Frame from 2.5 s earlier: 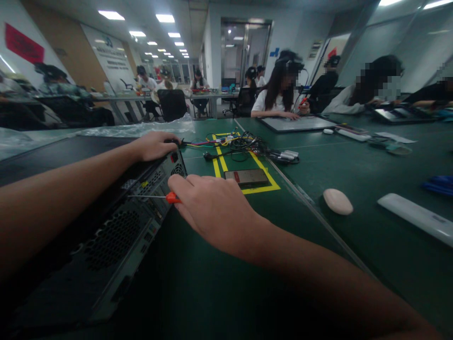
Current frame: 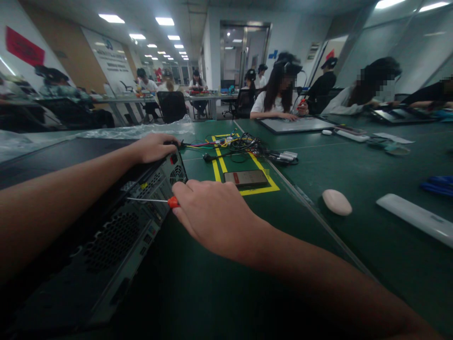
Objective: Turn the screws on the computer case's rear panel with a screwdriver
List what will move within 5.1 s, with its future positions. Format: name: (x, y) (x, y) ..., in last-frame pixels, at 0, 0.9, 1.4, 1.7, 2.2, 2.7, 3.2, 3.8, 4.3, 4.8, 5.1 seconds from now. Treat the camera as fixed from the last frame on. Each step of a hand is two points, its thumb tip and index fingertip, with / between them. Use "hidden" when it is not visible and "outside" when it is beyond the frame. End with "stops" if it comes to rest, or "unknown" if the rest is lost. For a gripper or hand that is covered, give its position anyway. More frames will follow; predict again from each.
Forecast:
right hand: (180, 200)/(182, 202) (181, 199)/(173, 194) (181, 196)/(175, 196) (179, 197)/(176, 198) (167, 200)/(179, 201) (178, 196)/(170, 189) (177, 197)/(175, 193) (176, 200)/(180, 200) (169, 203)/(181, 207) (180, 198)/(175, 197) (176, 201)/(175, 197)

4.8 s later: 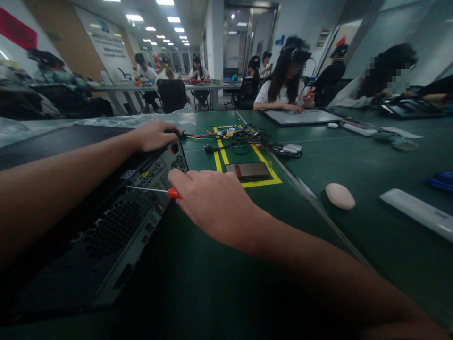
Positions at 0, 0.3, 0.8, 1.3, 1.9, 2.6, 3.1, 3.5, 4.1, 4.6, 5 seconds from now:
right hand: (182, 187)/(177, 186) (178, 190)/(177, 186) (178, 189)/(175, 187) (172, 194)/(179, 193) (177, 188)/(173, 182) (169, 192)/(180, 190) (181, 186)/(175, 180) (180, 186)/(174, 179) (179, 187)/(179, 184) (175, 191)/(181, 190) (169, 199)/(180, 191)

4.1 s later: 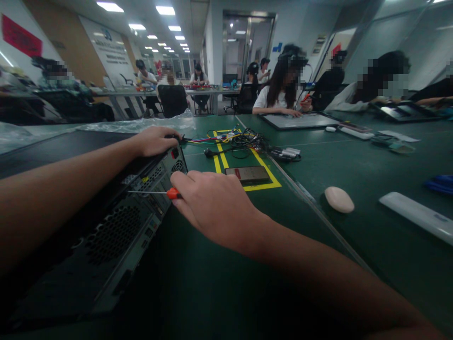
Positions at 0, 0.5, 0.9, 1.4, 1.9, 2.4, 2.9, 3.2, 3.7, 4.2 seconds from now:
right hand: (179, 191)/(179, 189) (175, 195)/(181, 195) (169, 204)/(180, 196) (184, 193)/(177, 189) (180, 192)/(175, 189) (178, 194)/(175, 191) (175, 197)/(179, 196) (170, 198)/(181, 197) (178, 194)/(174, 186) (182, 189)/(177, 189)

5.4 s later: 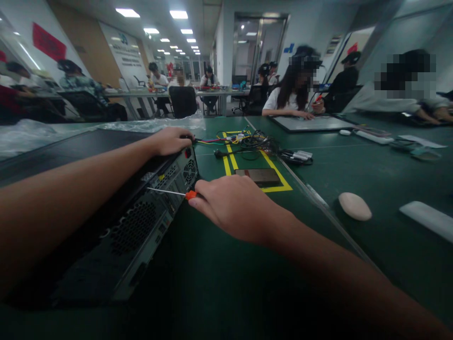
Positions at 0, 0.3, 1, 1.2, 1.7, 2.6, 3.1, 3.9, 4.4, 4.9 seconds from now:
orange-handled screwdriver: (190, 195) (192, 195) (203, 191) (201, 192) (198, 194) (195, 194) stops
right hand: (191, 198)/(202, 198) (200, 198)/(207, 197) (212, 196)/(209, 187) (210, 198)/(208, 190) (206, 198)/(205, 192) (202, 196)/(206, 193) (194, 196)/(206, 200) (205, 191)/(192, 180) (204, 191)/(194, 180) (203, 192)/(198, 186)

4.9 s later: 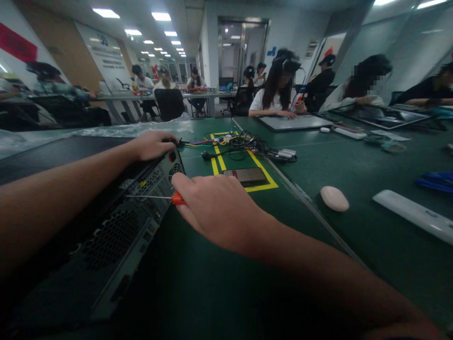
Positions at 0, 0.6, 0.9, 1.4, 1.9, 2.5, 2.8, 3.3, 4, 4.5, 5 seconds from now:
right hand: (184, 196)/(180, 190) (174, 199)/(187, 203) (183, 201)/(176, 186) (183, 197)/(183, 194) (182, 195)/(186, 197) (172, 200)/(186, 204) (179, 202)/(176, 188) (182, 196)/(182, 193) (180, 199)/(178, 188) (187, 193)/(184, 191) (183, 196)/(187, 195)

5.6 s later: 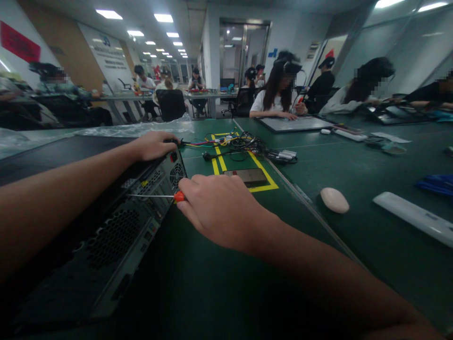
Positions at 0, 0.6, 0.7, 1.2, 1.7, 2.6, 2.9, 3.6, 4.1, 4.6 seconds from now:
right hand: (184, 197)/(188, 197) (177, 198)/(188, 202) (175, 198)/(189, 204) (187, 195)/(181, 191) (184, 195)/(183, 194) (175, 205)/(179, 190) (182, 193)/(180, 190) (181, 196)/(186, 194) (179, 204)/(180, 189) (186, 194)/(184, 190)

